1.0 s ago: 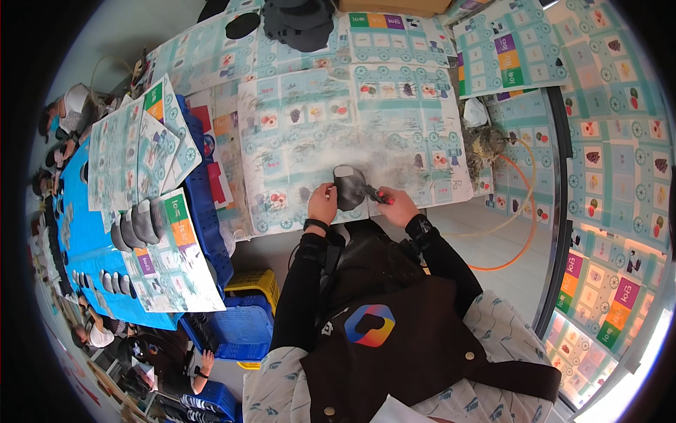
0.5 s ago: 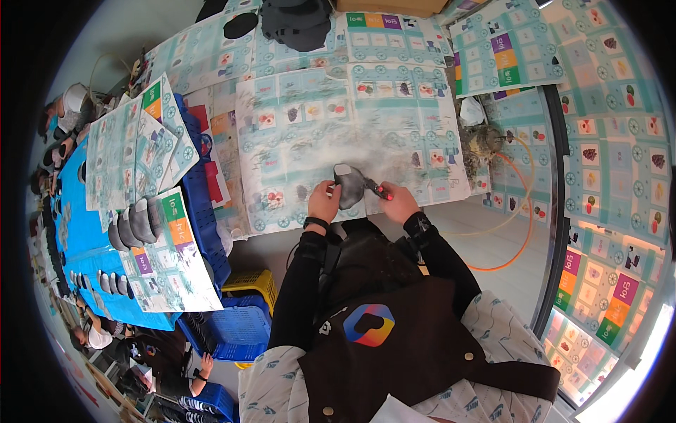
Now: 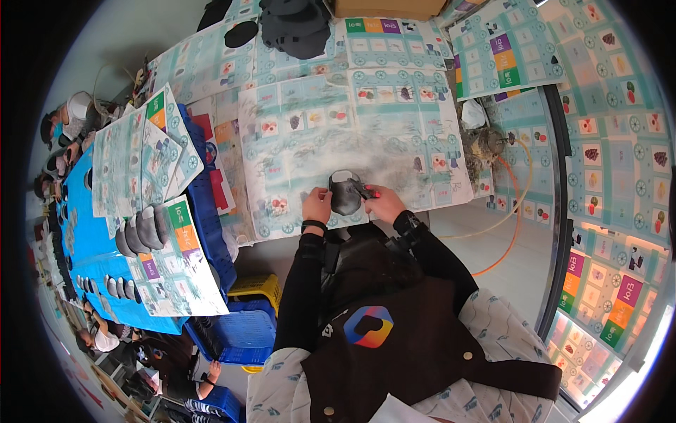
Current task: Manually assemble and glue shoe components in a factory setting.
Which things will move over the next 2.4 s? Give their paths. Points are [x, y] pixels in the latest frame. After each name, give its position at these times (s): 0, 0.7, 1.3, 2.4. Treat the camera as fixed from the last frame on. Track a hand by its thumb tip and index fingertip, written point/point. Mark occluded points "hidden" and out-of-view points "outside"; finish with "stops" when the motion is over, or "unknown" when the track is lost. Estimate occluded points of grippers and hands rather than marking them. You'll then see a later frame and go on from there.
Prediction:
glue spray gun with hose: [365, 191] [356, 185] [356, 198] [400, 177]
left hand: [330, 190]/[325, 189] [298, 198]/[296, 196] [309, 191]/[307, 190] [339, 185]/[329, 186]
right hand: [365, 202]/[363, 191] [362, 191]/[358, 183] [363, 203]/[358, 194] [400, 188]/[397, 179]

